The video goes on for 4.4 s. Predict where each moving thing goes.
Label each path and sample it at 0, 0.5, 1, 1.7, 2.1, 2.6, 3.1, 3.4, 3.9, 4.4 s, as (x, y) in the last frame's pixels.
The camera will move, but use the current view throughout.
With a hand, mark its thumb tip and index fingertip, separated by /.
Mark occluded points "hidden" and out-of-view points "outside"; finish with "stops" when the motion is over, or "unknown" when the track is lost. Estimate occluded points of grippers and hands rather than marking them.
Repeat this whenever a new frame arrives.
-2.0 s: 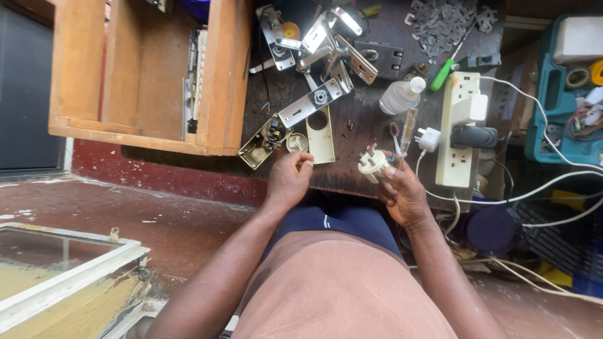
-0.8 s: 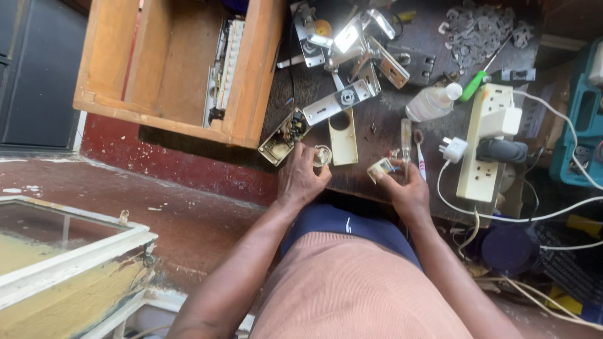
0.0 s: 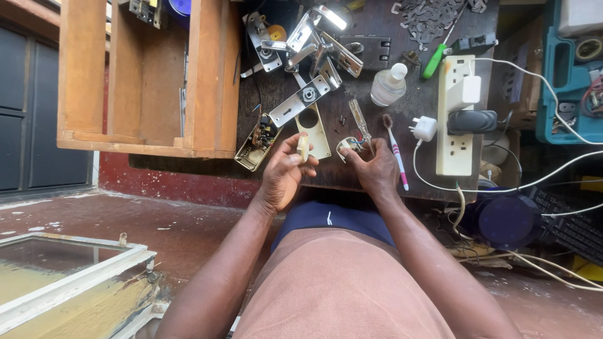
cream cylindrical plug adapter body: (349, 148) (350, 145) (350, 145) (350, 145) (349, 149) (346, 153) (339, 156) (343, 154) (346, 156) (350, 159)
round cream socket face cover: (303, 147) (333, 167) (350, 174) (372, 166) (378, 163) (370, 155) (367, 154) (362, 151) (360, 152) (367, 154)
clear-handled tester screwdriver: (361, 125) (391, 136) (371, 148) (395, 142) (400, 140) (393, 128) (389, 126) (382, 127) (378, 129) (384, 122)
small metal contact assembly: hidden (362, 146) (362, 146) (362, 146) (363, 145) (360, 149) (351, 153) (354, 154) (358, 155) (363, 156)
left hand: (297, 157)/(305, 136) (335, 183)/(326, 148) (348, 193)/(338, 142) (326, 150)/(355, 125) (342, 160)/(350, 134) (347, 166)/(339, 136) (350, 167)/(339, 138) (355, 167)/(343, 135) (357, 170)/(347, 141) (362, 177)/(347, 146)
right hand: (343, 152)/(365, 148) (383, 159)/(378, 166) (366, 171)/(350, 175) (387, 165)/(372, 165) (390, 163)/(379, 166) (379, 158)/(370, 151) (374, 158)/(369, 148) (364, 161)/(367, 144) (360, 163)/(367, 144) (382, 149)/(371, 159)

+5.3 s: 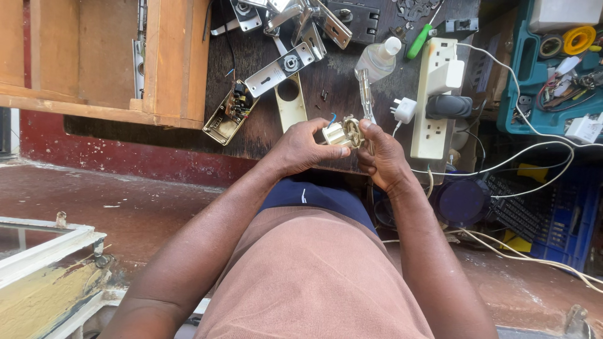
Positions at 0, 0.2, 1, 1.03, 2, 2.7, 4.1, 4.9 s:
cream cylindrical plug adapter body: (334, 135) (334, 136) (332, 136) (331, 136) (261, 118) (269, 118) stops
round cream socket face cover: (352, 132) (351, 132) (349, 130) (349, 130) (330, 124) (310, 126) (330, 123) (326, 122)
clear-handled tester screwdriver: (366, 99) (365, 98) (364, 95) (365, 94) (344, 96) (345, 96) (332, 88) (332, 88)
small metal contact assembly: (350, 133) (349, 133) hidden hidden hidden (305, 127) (327, 124) (325, 122)
left hand: (347, 153)/(337, 135) (348, 156)/(334, 135) (345, 158)/(333, 123) (343, 157)/(330, 122) (291, 147)/(275, 117) (323, 149)/(312, 108) (340, 146)/(329, 103) (341, 139)/(324, 103)
right hand: (368, 123)/(356, 138) (366, 124)/(356, 138) (355, 130)/(350, 127) (356, 129)/(351, 125) (340, 121)/(335, 126) (350, 120)/(351, 116) (347, 109)/(334, 110) (342, 112)/(336, 110)

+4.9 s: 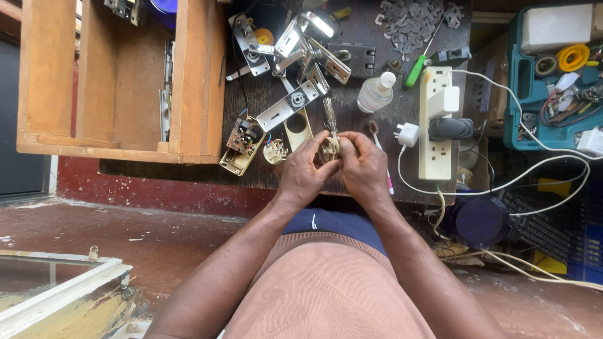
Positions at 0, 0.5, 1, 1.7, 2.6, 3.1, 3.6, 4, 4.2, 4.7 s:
round cream socket face cover: (329, 149) (326, 153) (328, 159) (327, 156) (324, 155) (323, 150) (329, 140) (326, 145) (318, 141) (284, 136)
small metal contact assembly: (327, 150) (326, 154) (329, 160) hidden hidden hidden hidden (343, 136) (345, 136) (353, 163)
left hand: (343, 164)/(326, 131) (339, 170)/(327, 131) (338, 177)/(319, 121) (334, 175)/(333, 135) (343, 164)/(327, 144) (329, 154)/(315, 109) (330, 147)/(323, 100) (338, 158)/(317, 108) (337, 150)/(325, 114) (252, 114)/(295, 117)
right hand: (342, 139)/(337, 137) (334, 140)/(338, 145) (329, 143)/(334, 149) (346, 144)/(340, 146) (331, 149)/(329, 152) (327, 148)/(327, 152) (328, 150)/(329, 152) (348, 133)/(345, 135) (354, 136)/(354, 131) (347, 29)/(349, 19)

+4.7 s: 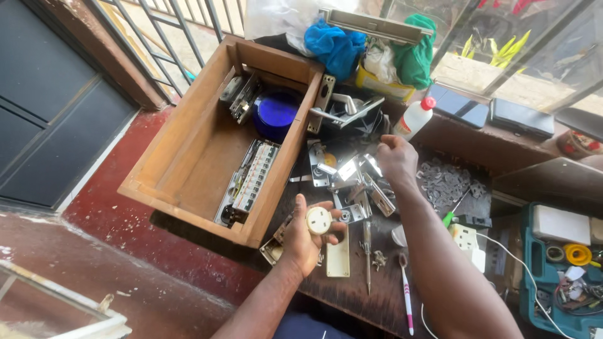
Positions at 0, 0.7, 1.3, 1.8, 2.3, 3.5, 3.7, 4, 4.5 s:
round cream socket face cover: (318, 220) (294, 196) (303, 203) (322, 233) (313, 249) (327, 250) (326, 244) stops
grey cloth rag: hidden hidden (342, 181) (356, 238) (356, 238) (355, 229) stops
clear plastic bottle with white cap: (399, 235) (399, 235) (399, 235) (403, 195) (387, 263) (379, 274) (378, 272) stops
left hand: (296, 197)/(330, 204) (273, 172)/(305, 181) (300, 184)/(314, 185) (327, 217)/(333, 216) (308, 224)/(324, 238) (334, 242)/(334, 239) (329, 235)/(331, 230) (329, 232)/(335, 229) (333, 232)/(336, 227)
right hand: (384, 142)/(385, 134) (376, 91)/(377, 93) (383, 169)/(381, 162) (389, 200)/(420, 186) (380, 270)/(384, 255) (374, 268)/(375, 254) (373, 264)/(375, 252) (371, 262)/(376, 249) (372, 264)/(384, 252)

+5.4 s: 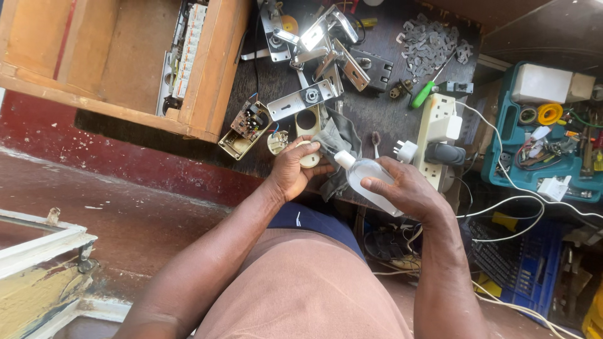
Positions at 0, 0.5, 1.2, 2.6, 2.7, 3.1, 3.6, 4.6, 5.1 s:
round cream socket face cover: (309, 155) (311, 154) (312, 154) (315, 139) (315, 136) (322, 136) (341, 141) hidden hidden
grey cloth rag: (337, 139) (334, 140) (345, 153) (332, 139) (333, 132) (346, 118) (349, 162) (350, 134) (349, 172)
clear plastic bottle with white cap: (370, 182) (364, 178) (404, 114) (408, 105) stops
left hand: (315, 144)/(321, 139) (316, 144)/(324, 138) (319, 143)/(326, 137) (291, 116)/(326, 127) (295, 118)/(333, 128) (299, 113)/(338, 113) (348, 145)/(363, 127) (342, 140)/(337, 95) (330, 142)/(351, 98)
right hand: (361, 182)/(373, 166) (355, 180)/(368, 167) (396, 116)/(412, 113) (317, 160)/(323, 150) (322, 151)/(327, 142) (341, 135)/(343, 130) (354, 132)/(353, 129) (342, 151)/(342, 144) (349, 140)/(346, 132)

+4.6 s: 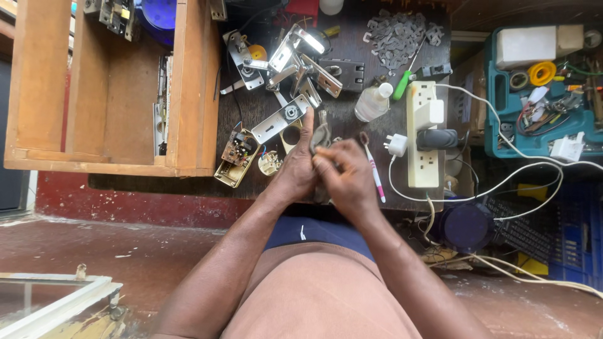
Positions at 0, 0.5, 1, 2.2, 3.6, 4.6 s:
grey cloth rag: (321, 146) (330, 182) (329, 181) (331, 189) (334, 184) (333, 183)
left hand: (322, 151)/(307, 110) (310, 156)/(318, 111) (323, 158)/(324, 143) (330, 157)/(326, 150) (332, 157)/(333, 143) (329, 153)/(321, 155)
right hand: (320, 163)/(319, 156) (325, 150)/(322, 144) (336, 144)/(332, 138) (336, 145)/(333, 148) (344, 139)/(335, 131) (346, 143)/(331, 135)

